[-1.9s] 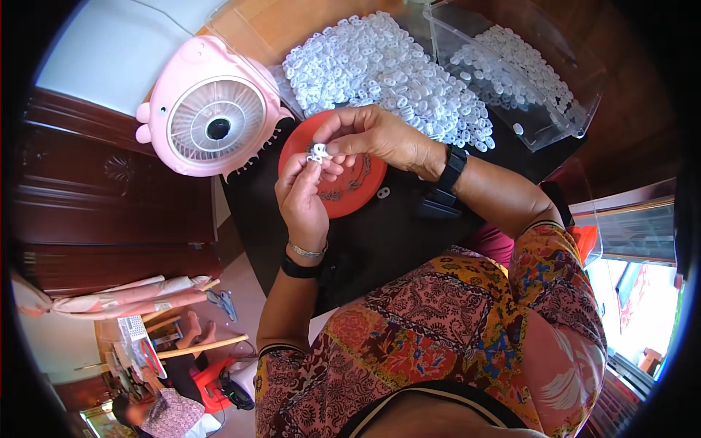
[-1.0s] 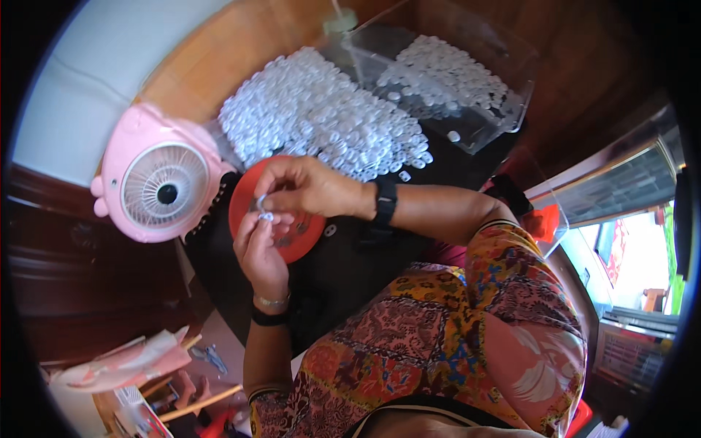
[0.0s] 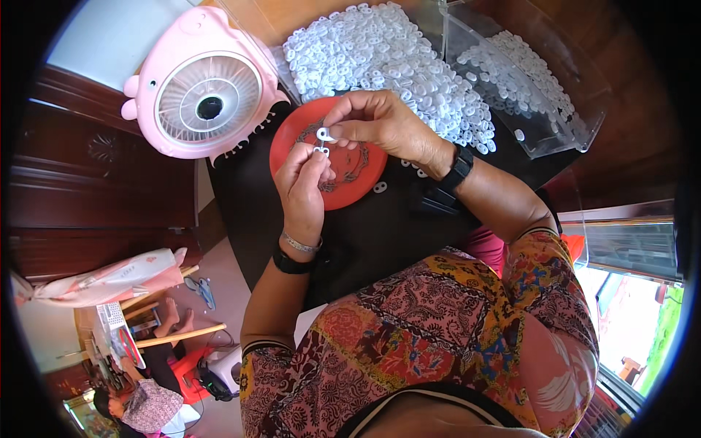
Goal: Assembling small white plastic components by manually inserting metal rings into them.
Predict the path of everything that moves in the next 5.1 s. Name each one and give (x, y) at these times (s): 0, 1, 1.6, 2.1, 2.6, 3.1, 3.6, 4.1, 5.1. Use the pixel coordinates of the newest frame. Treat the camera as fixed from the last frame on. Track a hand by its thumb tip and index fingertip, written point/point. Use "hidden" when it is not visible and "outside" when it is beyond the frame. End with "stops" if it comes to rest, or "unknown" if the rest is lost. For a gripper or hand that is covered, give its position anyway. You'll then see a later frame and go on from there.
white plastic oval shell: (324, 135) (322, 146) (326, 152) (330, 156) (419, 86) (508, 31) hidden hidden hidden
left hand: (317, 153)/(324, 166) (322, 154)/(329, 166) (316, 150)/(332, 154) (313, 158)/(330, 156) (325, 150)/(343, 152) (344, 148)/(355, 155) (346, 151)/(356, 160) (334, 169)/(346, 176) (311, 170)/(325, 173)
right hand: (334, 133)/(328, 127) (332, 152)/(325, 143) (333, 168)/(322, 148) (332, 173)/(324, 152) (343, 165)/(340, 151) (490, 23)/(493, 0) (409, 145)/(405, 143) (398, 139)/(396, 135) (323, 167)/(320, 162)

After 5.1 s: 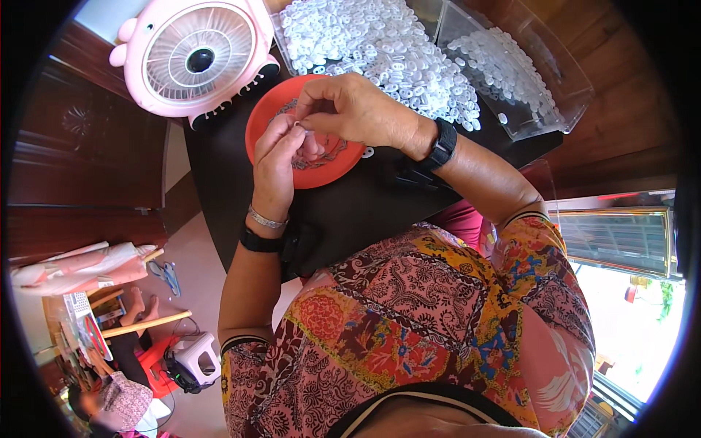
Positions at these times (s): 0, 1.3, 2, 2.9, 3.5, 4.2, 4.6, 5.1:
white plastic two-hole insert: (299, 125) (300, 124) (308, 125) (313, 119) outside outside outside outside
left hand: (294, 125)/(310, 130) (296, 125)/(306, 133) (303, 127)/(315, 134) (309, 120)/(320, 129) outside outside outside/(292, 7) outside
right hand: (310, 121)/(306, 115) (345, 127)/(341, 122) (360, 110)/(356, 106) (364, 104)/(361, 95) unknown

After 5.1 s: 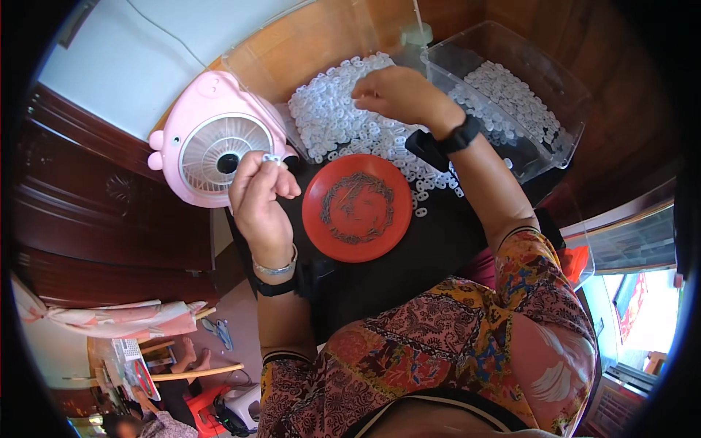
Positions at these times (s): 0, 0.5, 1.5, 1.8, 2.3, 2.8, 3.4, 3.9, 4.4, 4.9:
white plastic two-hole insert: (272, 159) (289, 156) (288, 153) (280, 161) (277, 161) (277, 163) (279, 159) (295, 156) stops
white plastic oval shell: hidden hidden hidden (319, 125) (292, 152) (296, 156) (288, 141) (297, 136) stops
left hand: (270, 163)/(280, 171) (282, 158)/(294, 167) (281, 155)/(292, 163) (274, 163)/(289, 171) (271, 166)/(288, 171) (270, 168)/(288, 172) (274, 163)/(287, 167) (292, 159)/(296, 177) (293, 159)/(298, 175) (289, 162)/(293, 180)
right hand: (358, 106)/(357, 96) (383, 115)/(385, 115) (364, 128)/(365, 126) (322, 131)/(326, 124) (305, 153)/(293, 147) (301, 151)/(290, 149) (298, 143)/(282, 136) (307, 137)/(292, 130) stops

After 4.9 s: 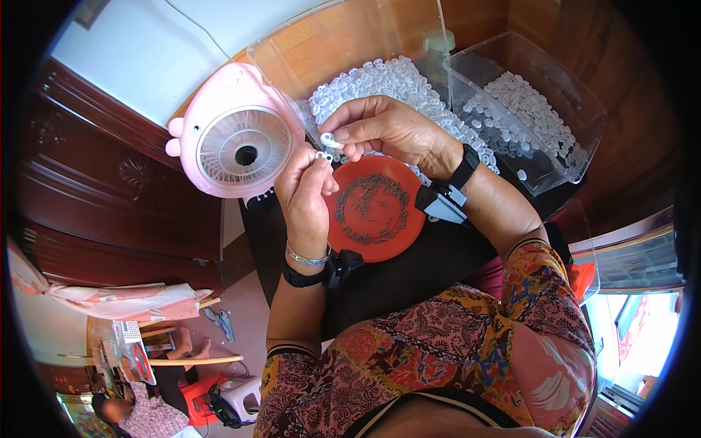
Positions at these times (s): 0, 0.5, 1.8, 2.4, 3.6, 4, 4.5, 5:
white plastic two-hole insert: (324, 157) (326, 156) (321, 162) (328, 178) hidden hidden hidden hidden
white plastic oval shell: (331, 140) (326, 144) (323, 158) (330, 173) hidden hidden hidden hidden
left hand: (319, 160)/(322, 177) (322, 159)/(325, 177) (306, 158)/(326, 154) (302, 174)/(322, 165) (329, 153)/(351, 156) (325, 157)/(348, 161) (321, 160)/(343, 163) (321, 155)/(338, 159)
right hand: (339, 136)/(324, 133) (334, 144)/(320, 138) (327, 180)/(314, 155) (331, 195)/(322, 170) (463, 44)/(462, 29) (396, 138)/(393, 132) (395, 141)/(393, 138) (364, 139)/(367, 143)

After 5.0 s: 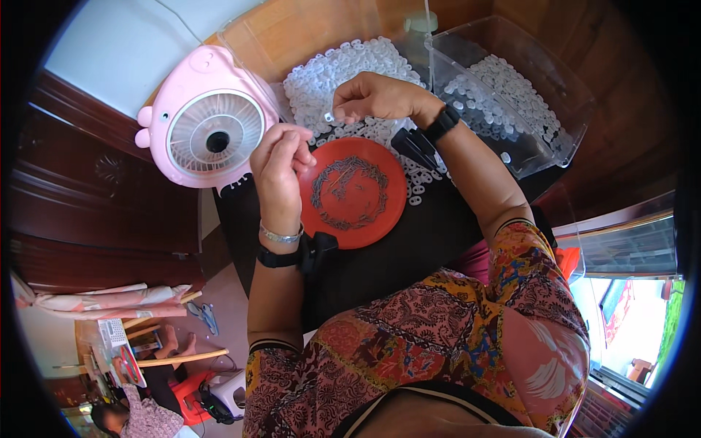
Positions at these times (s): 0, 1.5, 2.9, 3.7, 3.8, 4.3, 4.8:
white plastic two-hole insert: (329, 117) (302, 138) (281, 147) (278, 132) (279, 129) (283, 137) (291, 136)
small metal spring: hidden hidden hidden (307, 125) (305, 115) (290, 121) (289, 129)
left hand: (289, 131)/(310, 136) (298, 136)/(307, 149) (276, 151)/(288, 155) (271, 135)/(282, 141) (275, 131)/(285, 137) (276, 139)/(290, 149) (286, 139)/(296, 152)
right hand: (339, 115)/(343, 120) (317, 138)/(322, 136) (333, 203)/(332, 200) (311, 127)/(309, 125) (311, 110)/(298, 106) (295, 114)/(296, 122) (292, 125)/(294, 130)

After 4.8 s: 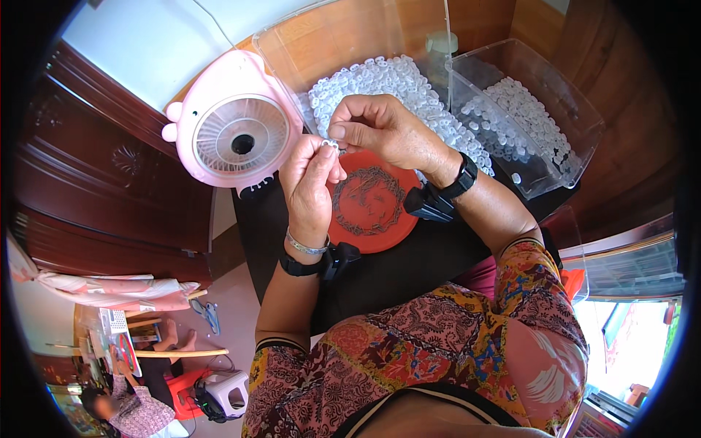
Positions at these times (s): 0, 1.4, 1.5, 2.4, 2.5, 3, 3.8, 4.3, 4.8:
white plastic oval shell: hidden hidden hidden (334, 131) (333, 132) (337, 148) (345, 126) (340, 132) (333, 137)
left hand: (326, 146)/(333, 158) (317, 139)/(326, 148) (316, 139)/(324, 148) (310, 146)/(328, 153) (308, 145)/(325, 153) (317, 149)/(329, 158) (331, 145)/(337, 161) (330, 147)/(339, 159) (325, 144)/(337, 153)
right hand: (333, 134)/(334, 139) (408, 135)/(407, 129) (406, 132)/(406, 127) (344, 130)/(330, 125) (346, 136)/(331, 126) (349, 155)/(346, 148) (353, 123)/(347, 120) (349, 131)/(343, 125) (343, 153)/(338, 132)

